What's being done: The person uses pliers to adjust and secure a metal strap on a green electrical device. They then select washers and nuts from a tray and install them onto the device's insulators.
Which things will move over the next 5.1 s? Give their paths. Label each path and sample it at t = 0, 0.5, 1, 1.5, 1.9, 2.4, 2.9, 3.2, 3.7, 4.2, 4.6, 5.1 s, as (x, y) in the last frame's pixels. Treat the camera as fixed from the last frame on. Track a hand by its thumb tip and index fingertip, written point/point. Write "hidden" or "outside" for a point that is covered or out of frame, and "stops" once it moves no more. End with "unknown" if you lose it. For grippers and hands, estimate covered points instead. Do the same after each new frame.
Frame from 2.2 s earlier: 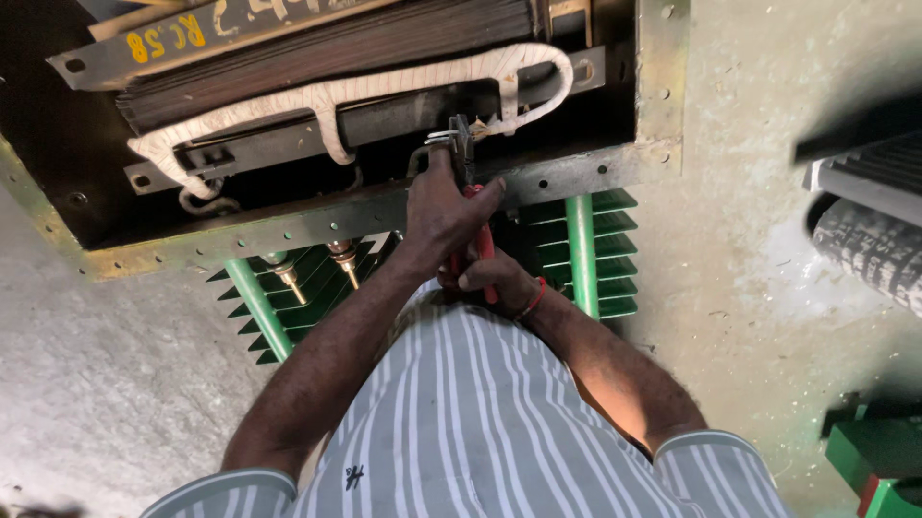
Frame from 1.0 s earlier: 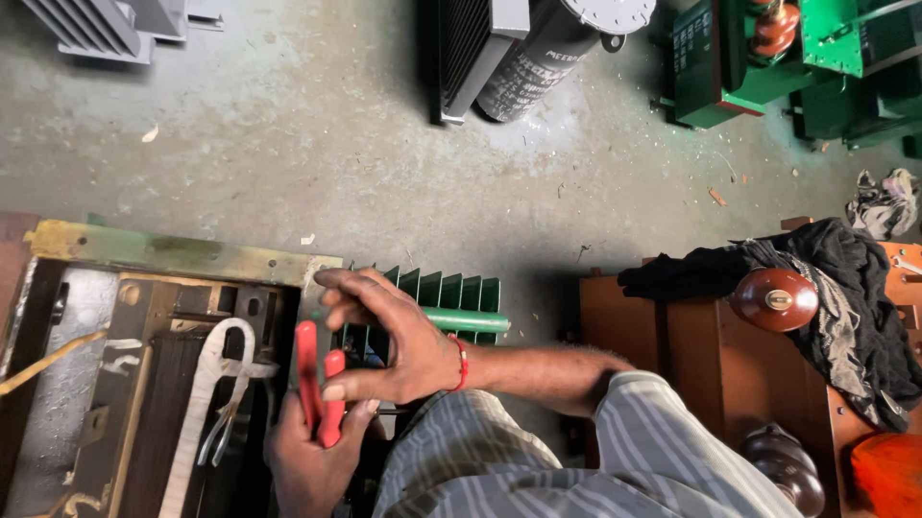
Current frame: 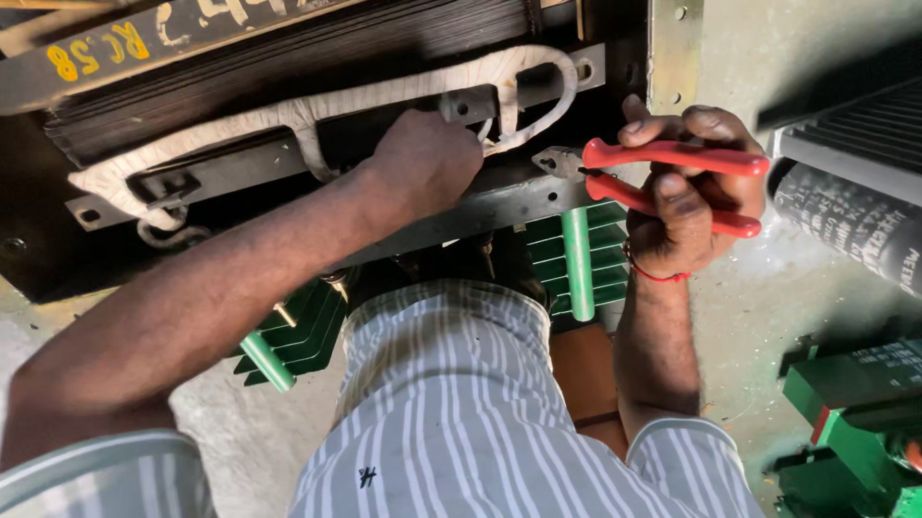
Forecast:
red-handled pliers: (648, 177) (594, 167) (498, 179) (489, 151) (474, 181) (521, 181) (532, 208) (515, 221) (494, 217) (482, 199) (485, 201) (477, 197)
white-wrapped metal strap with forked end: (536, 129) (527, 131) (541, 145) (558, 147) (559, 149) (557, 145) (552, 149) (538, 139) (536, 139) (534, 141) stops
left hand: (442, 168)/(438, 172) (457, 187)/(459, 157) (466, 209)/(468, 205) (479, 223)/(477, 218) (483, 221)/(481, 211) (481, 215)/(480, 200) (473, 223)/(479, 196) (473, 221)/(479, 200) (472, 224)/(479, 202) (471, 224)/(476, 206) (498, 283)/(500, 204) (535, 207)/(516, 191)
right hand: (666, 180)/(698, 122) (598, 195)/(637, 114) (505, 186)/(524, 161) (497, 197)/(496, 144) (494, 207)/(498, 182) (527, 189)/(564, 170) (526, 237)/(555, 218) (501, 260)/(526, 233) (506, 254)/(515, 242) (469, 249)/(487, 240) (463, 287)/(494, 273) (486, 288)/(522, 267)

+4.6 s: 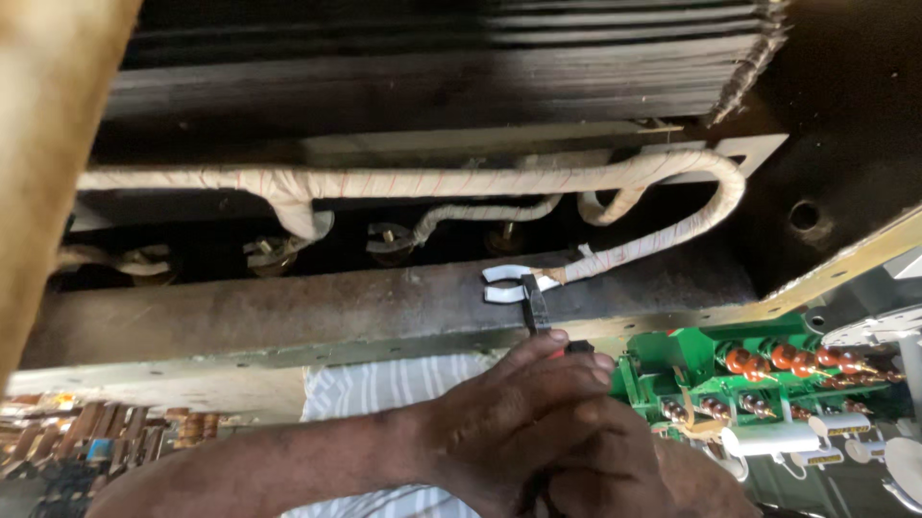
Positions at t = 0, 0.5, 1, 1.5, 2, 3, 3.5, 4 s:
red-handled pliers: (550, 334) (539, 318) (531, 314) (527, 305) (630, 393) (565, 343) (565, 331) (558, 316)
white-wrapped metal strap with forked end: (631, 252) (626, 250) (619, 253) (610, 252) (640, 257) (635, 255) (631, 229) (644, 218)
left hand: (568, 503)/(594, 413) (633, 413)/(625, 413) (627, 447)/(640, 422) (536, 437)/(609, 426) (619, 474)/(719, 415) (470, 492)/(465, 469) (485, 494)/(487, 463) (585, 480)/(546, 466)
right hand: (515, 473)/(556, 466) (542, 477)/(590, 462) (548, 485)/(606, 461) (552, 484)/(626, 456) (615, 464)/(720, 437) (649, 470)/(625, 432) (730, 515)/(655, 462) (712, 459)/(669, 406)

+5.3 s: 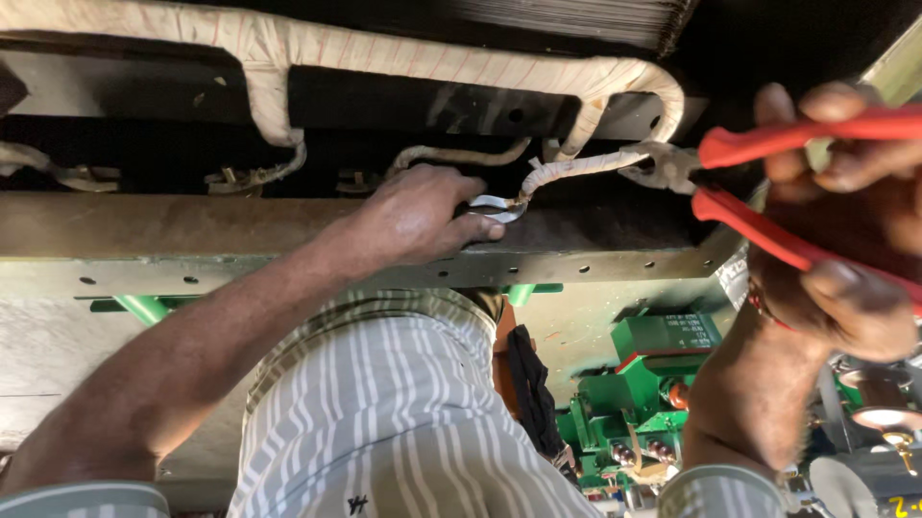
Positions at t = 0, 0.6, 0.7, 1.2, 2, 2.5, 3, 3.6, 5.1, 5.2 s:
red-handled pliers: (771, 180) (728, 129) (712, 140) (683, 141) (644, 139) (612, 153) (600, 154) (586, 196) (478, 46) (477, 67)
white-wrapped metal strap with forked end: (588, 165) (577, 162) (573, 164) (559, 160) (557, 163) (543, 164) (540, 163) (539, 161) (524, 153) (522, 158)
left hand: (497, 232)/(473, 207) (498, 229)/(461, 220) (485, 228)/(450, 224) (471, 196)/(463, 193) (447, 194)/(440, 186) (504, 254)/(441, 221) (501, 273)/(439, 221) (505, 272)/(451, 224) (520, 229)/(553, 142) (515, 227)/(542, 153)
right hand: (828, 271)/(891, 153) (746, 194)/(808, 13) (700, 183)/(789, 35) (644, 172)/(741, 53) (604, 161)/(681, 63) (573, 180)/(628, 96) (555, 175)/(629, 106) (538, 209)/(597, 126) (457, 85)/(472, 5) (454, 106)/(470, 23)

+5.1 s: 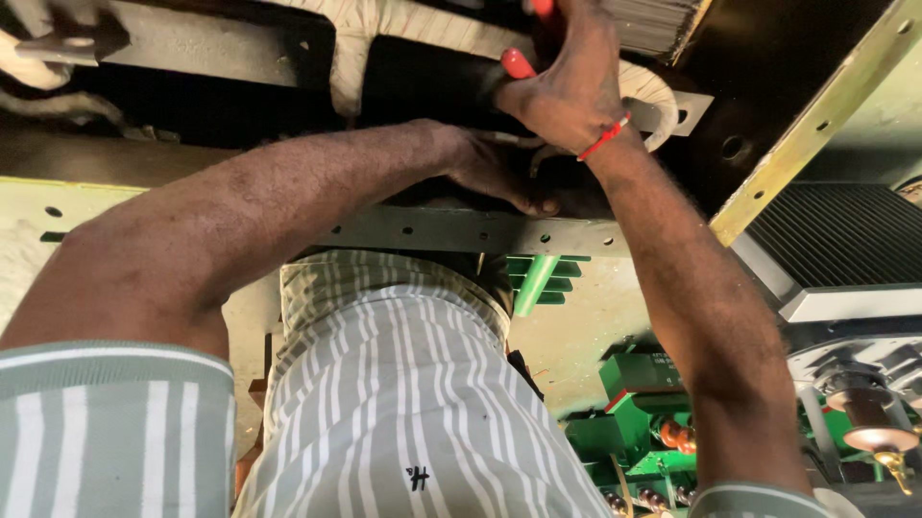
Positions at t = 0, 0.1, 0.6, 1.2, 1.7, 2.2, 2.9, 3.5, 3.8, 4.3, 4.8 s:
red-handled pliers: (521, 55) (519, 74) (639, 103) (735, 351) (559, 337) (556, 273) (569, 258) stops
white-wrapped metal strap with forked end: (553, 151) (550, 156) (584, 173) (600, 169) (600, 169) (600, 169) hidden hidden hidden hidden hidden
left hand: (549, 217)/(574, 148) (543, 217)/(563, 159) (532, 245)/(509, 232) (507, 269)/(490, 176) (475, 237)/(458, 149) (485, 241)/(507, 198) (424, 377)/(435, 366) (440, 385)/(455, 379) (409, 422)/(420, 420) (412, 516)/(423, 516) outside
right hand: (506, 83)/(529, 14) (501, 101)/(523, 30) (602, 151)/outside (785, 398)/(855, 312) (610, 314)/(587, 293) (537, 269)/(570, 267) (547, 303)/(573, 304) (418, 437)/(420, 432) (364, 515)/(369, 517) outside outside

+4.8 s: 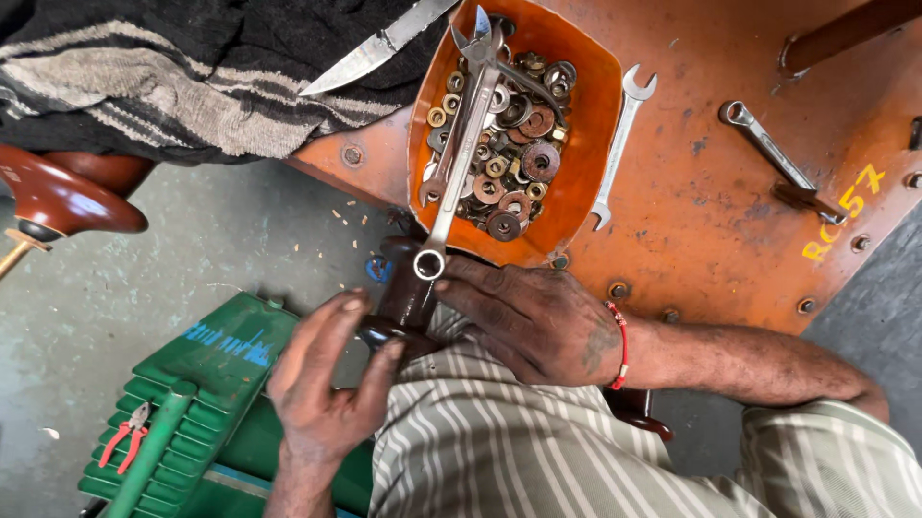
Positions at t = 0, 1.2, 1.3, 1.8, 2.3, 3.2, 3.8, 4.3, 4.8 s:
brass nut: hidden hidden hidden (600, 169) (699, 159) (668, 194) (660, 191) (664, 193) (669, 193)
left hand: (395, 339)/(362, 301) (398, 296)/(333, 268) (397, 310)/(334, 283) (482, 311)/(453, 282) (503, 233)/(515, 194) (514, 191)/(519, 171) (533, 180)/(520, 175) (556, 176)/(549, 151) (543, 160)/(533, 156)
right hand: (485, 337)/(458, 288) (512, 168)/(507, 146) (509, 169)/(505, 146) (626, 184)/(612, 137) (719, 164)/(688, 154) (681, 201)/(659, 188) (671, 198)/(650, 181) (681, 195)/(658, 178) (675, 196)/(654, 189)

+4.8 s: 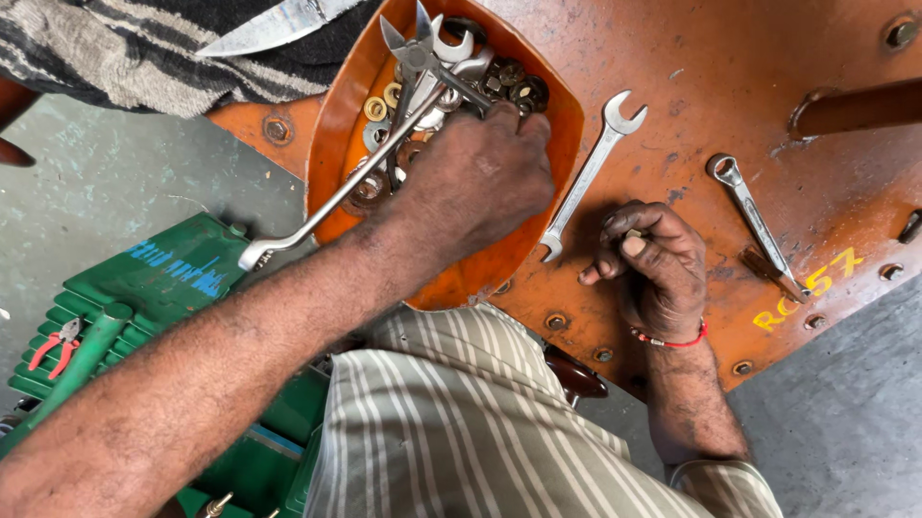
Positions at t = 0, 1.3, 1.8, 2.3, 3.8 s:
black-handled cutters: (424, 79) (385, 208) (694, 178) (653, 193) (653, 193)
brass nut: (631, 237) (334, 298) hidden hidden hidden
brass nut: hidden (240, 320) (348, 267) hidden hidden
left hand: (508, 172)/(496, 167) (329, 323)/(317, 283) (417, 279)/(431, 253) (445, 225)/(439, 217) (328, 363)/(349, 352)
right hand: (636, 243)/(618, 228) (469, 154)/(453, 129) (700, 147)/(709, 161) (699, 192)/(722, 172) (433, 257)/(434, 196)

